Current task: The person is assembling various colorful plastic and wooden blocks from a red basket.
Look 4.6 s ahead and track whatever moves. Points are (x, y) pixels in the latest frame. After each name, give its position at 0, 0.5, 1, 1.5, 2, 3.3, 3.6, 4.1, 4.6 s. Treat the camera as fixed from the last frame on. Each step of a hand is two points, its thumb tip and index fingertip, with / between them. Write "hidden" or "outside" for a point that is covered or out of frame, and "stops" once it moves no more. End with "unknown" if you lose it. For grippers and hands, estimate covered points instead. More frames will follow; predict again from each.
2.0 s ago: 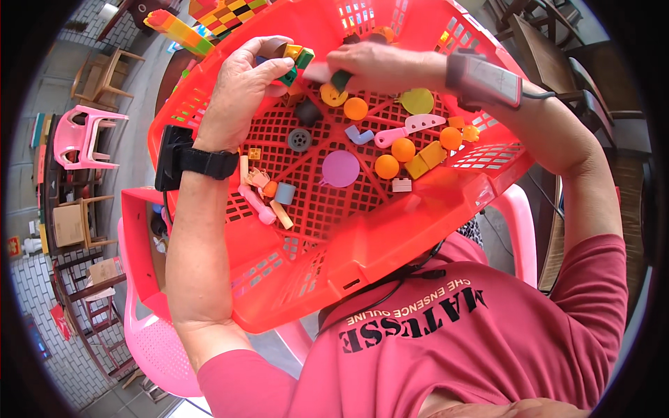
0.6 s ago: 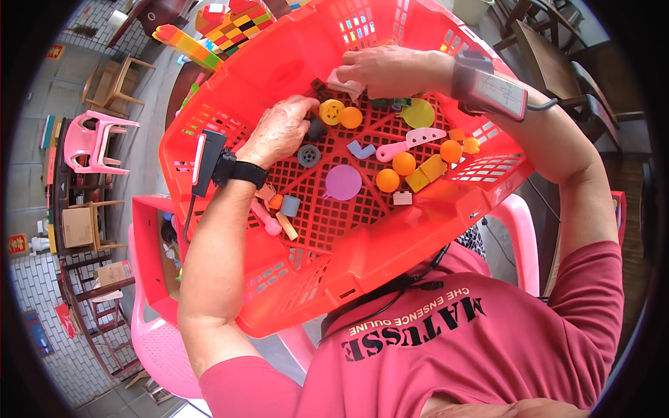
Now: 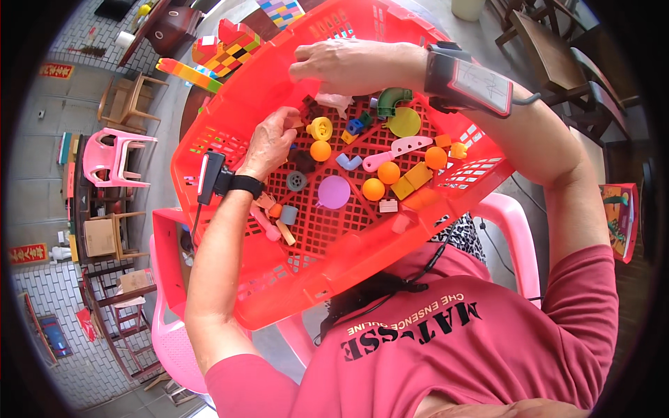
brown building block: (311, 109) (307, 106) (300, 102) (291, 96) (279, 110) (257, 108) (256, 110) (237, 96) (220, 94)
brown sloped block: hidden hidden hidden (303, 91) (291, 78) (285, 96) (282, 100) (253, 87) (237, 82)
left hand: (291, 126)/(294, 114) (310, 115)/(312, 97) (314, 120)/(318, 105) (293, 100)/(295, 85) (263, 101)/(280, 96) (272, 117)/(266, 93) (273, 117)/(259, 95) (253, 97)/(245, 78) (231, 93)/(231, 75)
right hand: (325, 84)/(302, 75) (309, 89)/(294, 78) (313, 82)/(294, 73) (308, 95)/(285, 89) (297, 84)/(293, 77) (288, 96)/(291, 93) (282, 94)/(288, 95) (297, 68)/(299, 62) (334, 99)/(320, 90)

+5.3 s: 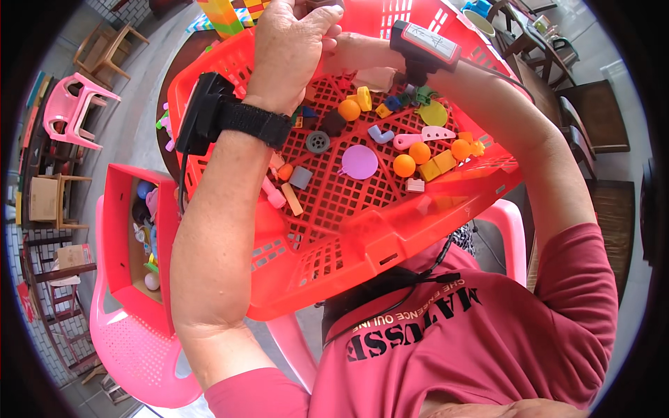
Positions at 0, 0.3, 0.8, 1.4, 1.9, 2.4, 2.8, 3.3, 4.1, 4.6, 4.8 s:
white tissue: (374, 79) (386, 80) (404, 80) hidden hidden (400, 70) (318, 62) (328, 80) stops
brown building block: (317, 4) (322, 11) (328, 15) (319, 27) (318, 33) (319, 36) (325, 34) (331, 33) hidden hidden hidden
brown sloped block: (333, 4) (337, 10) (343, 15) (332, 31) (331, 37) (332, 40) (337, 38) (344, 37) hidden hidden hidden
left hand: (333, 3)/outside (335, 14)/(331, 6) (343, 19)/(339, 10) (330, 33)/(324, 24) (330, 37)/(326, 27) (332, 40)/(329, 29) (338, 40)/(333, 31) (343, 39)/(338, 30) (354, 34)/(351, 25) (347, 23)/(342, 17) outside
right hand: (327, 74)/(319, 68) (350, 91)/(342, 79) (391, 68)/(390, 62) (402, 0)/outside (435, 73)/(426, 68) (398, 63)/(395, 58) (382, 45)/(376, 42) (387, 69)/(379, 58) (370, 162)/(338, 159) (355, 152)/(332, 150) (322, 147)/(300, 148)

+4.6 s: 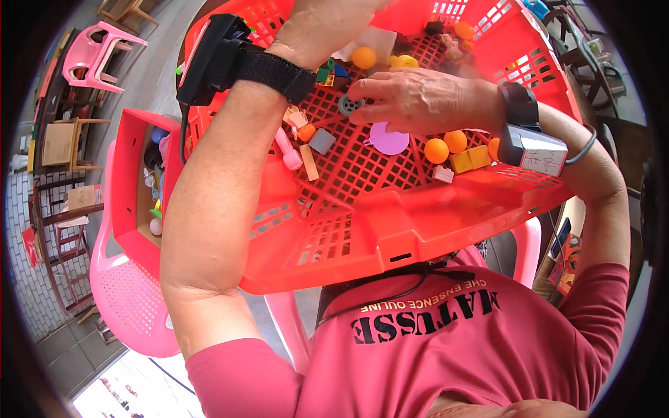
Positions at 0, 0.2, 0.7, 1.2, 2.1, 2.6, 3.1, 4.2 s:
brown sloped block: hidden hidden hidden outside (436, 2) outside outside hidden
yellow sloped block: hidden hidden hidden (436, 18) outside outside outside outside
left hand: outside outside outside outside (435, 2)/outside (438, 5)/outside outside (451, 27)/outside
right hand: (388, 125)/(363, 117) (353, 112)/(328, 109) (301, 93)/(288, 87) (435, 33)/(422, 20) outside outside outside (453, 12)/outside

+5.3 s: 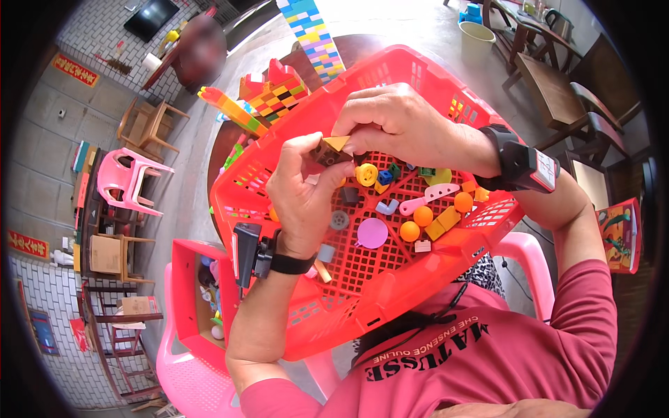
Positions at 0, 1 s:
left hand: (349, 163)/(320, 137) (323, 149)/(332, 143)
right hand: (351, 142)/(349, 135) (353, 155)/(364, 133)

